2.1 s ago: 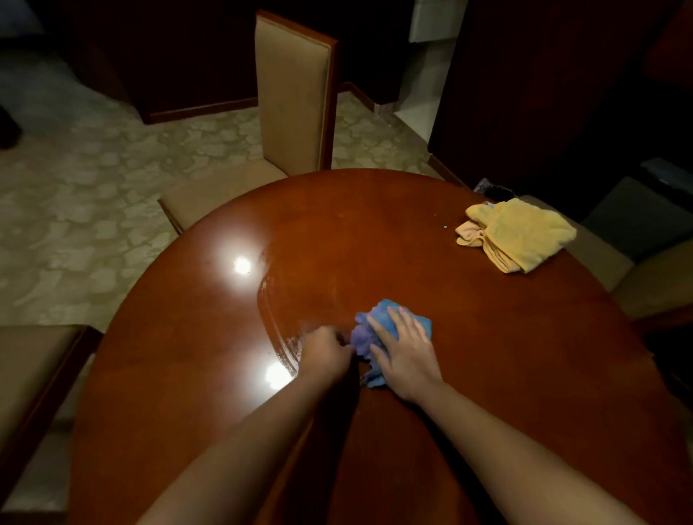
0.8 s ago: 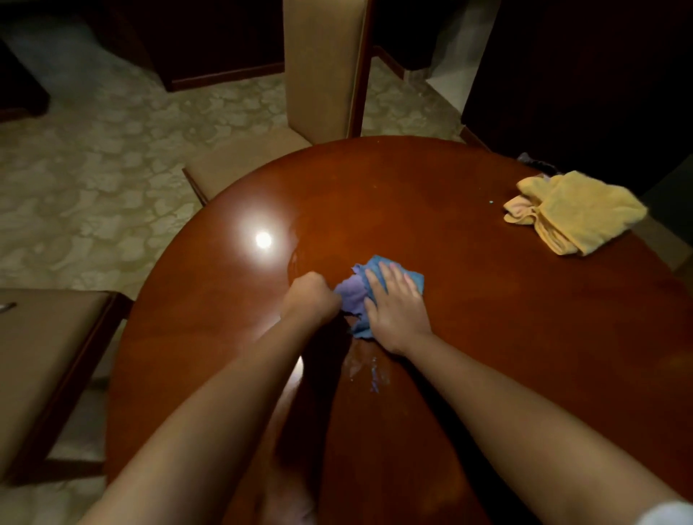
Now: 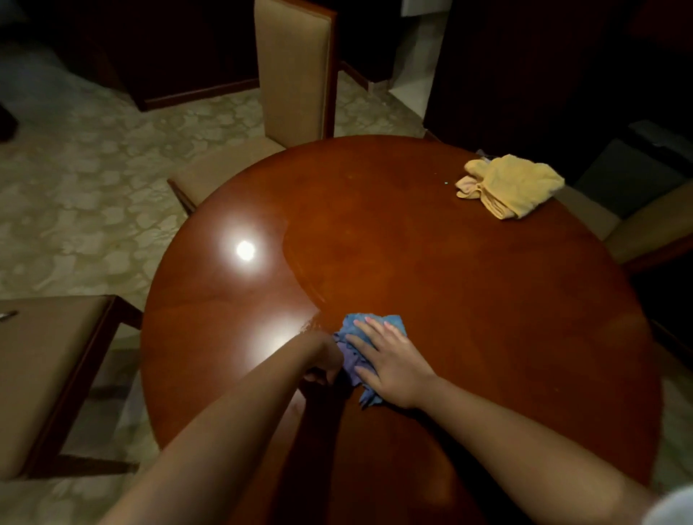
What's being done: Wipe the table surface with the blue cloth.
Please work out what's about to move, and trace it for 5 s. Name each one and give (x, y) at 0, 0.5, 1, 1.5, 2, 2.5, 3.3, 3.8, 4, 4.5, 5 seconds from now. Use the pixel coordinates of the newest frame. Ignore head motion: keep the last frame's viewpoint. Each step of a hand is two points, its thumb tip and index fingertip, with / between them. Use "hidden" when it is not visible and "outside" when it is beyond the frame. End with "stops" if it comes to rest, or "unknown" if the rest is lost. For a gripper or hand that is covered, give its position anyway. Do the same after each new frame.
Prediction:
blue cloth: (366, 351) (428, 408) (466, 445) (486, 457) (494, 471) (506, 450) (558, 491) (533, 466) (528, 431) outside outside
left hand: (326, 374)/(326, 378) (381, 419)/(379, 431) (407, 451)/(403, 448) (458, 434)/(456, 449) (457, 451)/(461, 473) (446, 433)/(449, 461) (459, 401)/(460, 334) (499, 425)/(485, 424) (494, 394)/(488, 391) (512, 475)/(527, 467) (533, 491)/(564, 504)
right hand: (354, 366)/(348, 331) (416, 423)/(408, 385) (454, 461)/(454, 439) (461, 488)/(475, 434) (524, 478)/(517, 462) (553, 431)/(520, 415) (606, 451)/(576, 475) (621, 466)/(580, 469) (576, 460)/(575, 442) (590, 517)/(610, 524) outside/(611, 521)

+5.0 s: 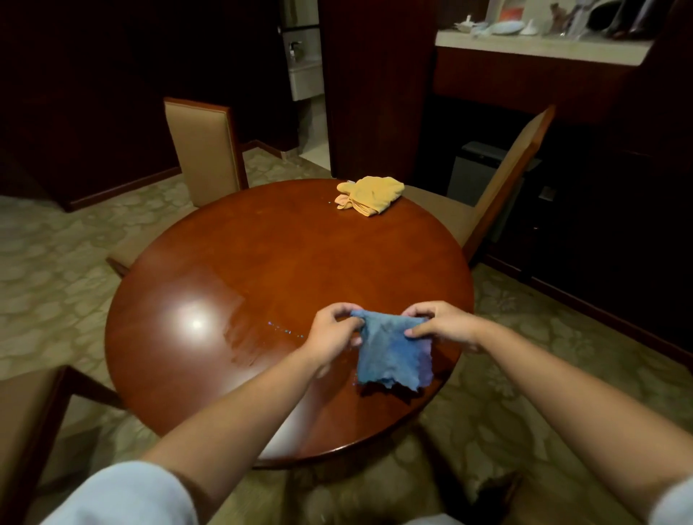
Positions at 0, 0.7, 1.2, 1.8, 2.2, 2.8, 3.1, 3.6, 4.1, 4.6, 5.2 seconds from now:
blue cloth: (393, 351) (379, 322) (375, 329) (375, 401) (382, 382) (394, 348) (385, 332) (356, 366) (300, 354) (252, 330) (235, 321)
left hand: (359, 324)/(365, 317) (351, 319)/(356, 307) (338, 343)/(342, 336) (337, 412)/(340, 395) (344, 384)/(343, 377) (357, 359)/(366, 352) (360, 354)/(361, 345) (325, 398)/(329, 377) (258, 359)/(252, 347) (210, 325)/(212, 324) (195, 335)/(186, 323)
right hand: (403, 334)/(400, 327) (405, 277)/(402, 285) (406, 278)/(407, 289) (423, 363)/(422, 366) (424, 334)/(420, 338) (393, 331)/(418, 318) (370, 320)/(378, 296) (341, 356)/(361, 358) (292, 336)/(333, 327) (245, 319)/(279, 298) (233, 312)/(270, 294)

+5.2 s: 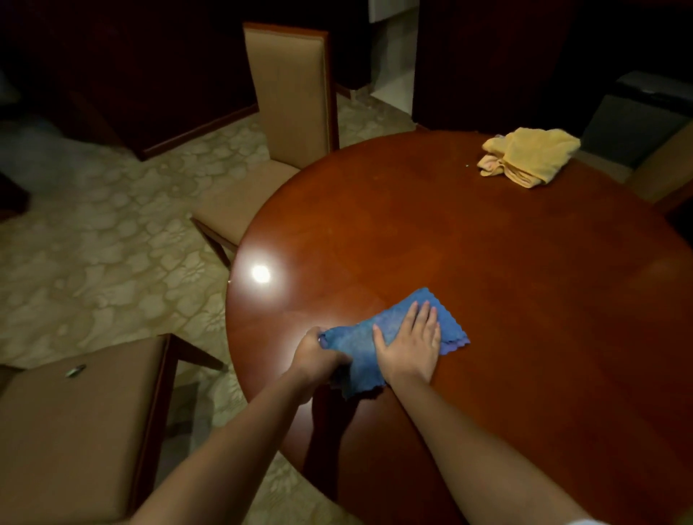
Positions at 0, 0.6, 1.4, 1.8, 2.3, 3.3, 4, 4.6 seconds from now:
blue cloth: (388, 340) (351, 287) (373, 362) (432, 456) (481, 496) (324, 271) (323, 209) (361, 166)
left hand: (346, 360)/(336, 345) (310, 288)/(308, 274) (332, 357)/(331, 342) (383, 444)/(381, 429) (424, 475)/(422, 464) (287, 263)/(290, 253) (299, 192)/(297, 187) (339, 150)/(338, 143)
right hand: (377, 322)/(421, 300) (357, 273)/(379, 259) (386, 346)/(402, 328) (444, 431)/(466, 423) (507, 468)/(545, 464) (333, 256)/(364, 254) (332, 204)/(360, 207) (372, 162)/(396, 167)

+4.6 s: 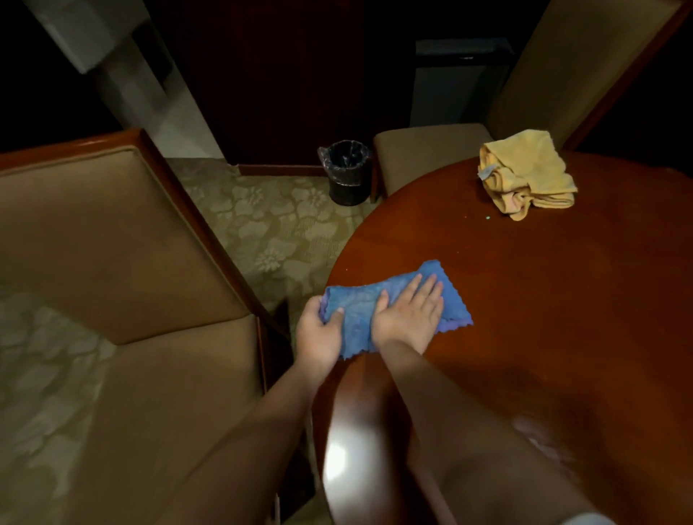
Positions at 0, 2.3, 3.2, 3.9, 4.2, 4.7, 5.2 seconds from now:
blue cloth: (392, 310) (436, 213) (450, 183) (455, 169) (466, 176) (464, 181) (458, 185)
left hand: (339, 311)/(340, 306) (422, 180)/(416, 172) (438, 157)/(437, 156) (453, 143)/(451, 141) (482, 172)/(482, 181) (459, 185)/(453, 185) (452, 184)/(449, 177)
right hand: (389, 290)/(426, 275) (448, 208)/(469, 238) (464, 200)/(500, 209) (470, 199)/(478, 202) (478, 188)/(467, 192) (472, 201)/(462, 201) (444, 198)/(474, 191)

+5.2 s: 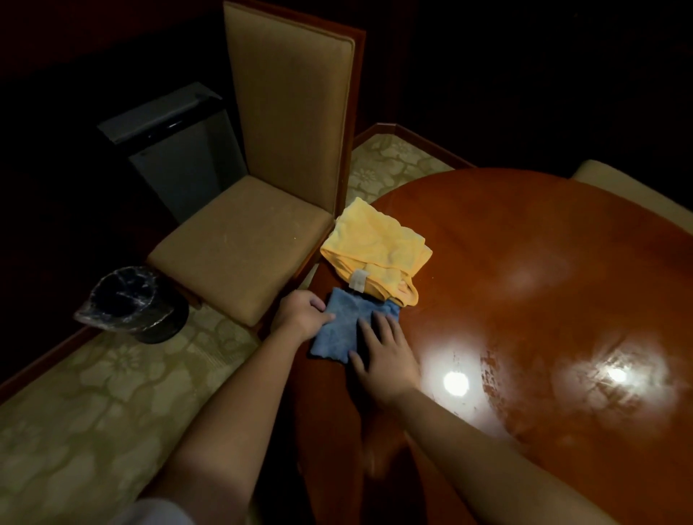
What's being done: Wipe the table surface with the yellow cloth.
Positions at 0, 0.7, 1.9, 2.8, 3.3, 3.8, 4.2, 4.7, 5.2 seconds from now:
yellow cloth: (376, 251) (376, 251) (400, 239) (528, 331) (472, 477) (382, 498) (358, 472) (354, 434) (357, 454)
left hand: (333, 313)/(325, 310) (324, 305)/(325, 296) (374, 227)/(374, 213) (485, 316)/(489, 277) (431, 456)/(431, 441) (315, 473)/(319, 458) (339, 436)/(328, 421) (337, 405)/(329, 387) (338, 427)/(324, 411)
right hand: (350, 346)/(363, 310) (347, 328)/(352, 309) (421, 232)/(436, 217) (595, 339)/(577, 301) (503, 438)/(515, 427) (418, 453)/(424, 413) (363, 459)/(374, 421) (356, 414)/(371, 387) (355, 428)/(373, 411)

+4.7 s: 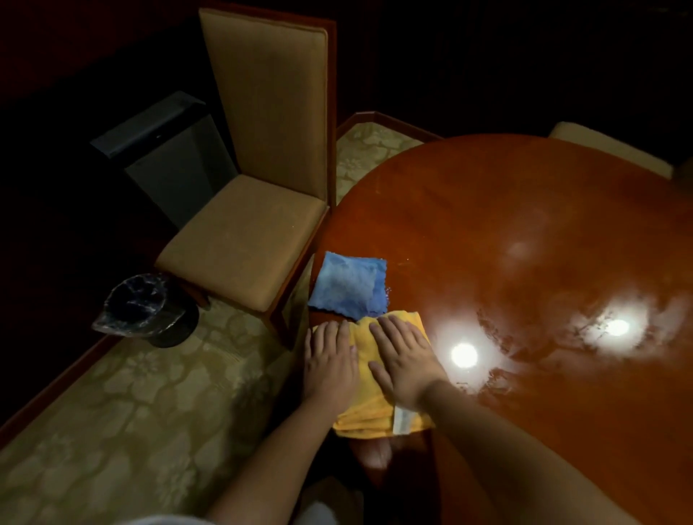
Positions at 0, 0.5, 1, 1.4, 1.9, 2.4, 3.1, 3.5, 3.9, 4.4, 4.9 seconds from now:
yellow cloth: (371, 375) (376, 391) (374, 388) (371, 388) (371, 400) (387, 421) (382, 380) (380, 380) (400, 373) stops
left hand: (354, 350)/(344, 340) (357, 367)/(342, 359) (360, 349)/(352, 328) (357, 349)/(347, 334) (357, 366)/(344, 356) (372, 380)/(357, 371) (390, 344)/(387, 329) (400, 349)/(401, 333) (425, 343)/(429, 326) (415, 353)/(430, 335) (378, 289)/(388, 287)
right hand: (371, 354)/(382, 335) (372, 365)/(386, 355) (368, 377)/(377, 329) (364, 382)/(379, 330) (361, 385)/(382, 348) (383, 420)/(391, 354) (385, 367)/(407, 330) (395, 365)/(415, 370) (404, 360)/(446, 348) (402, 367)/(448, 355) (413, 367)/(450, 353)

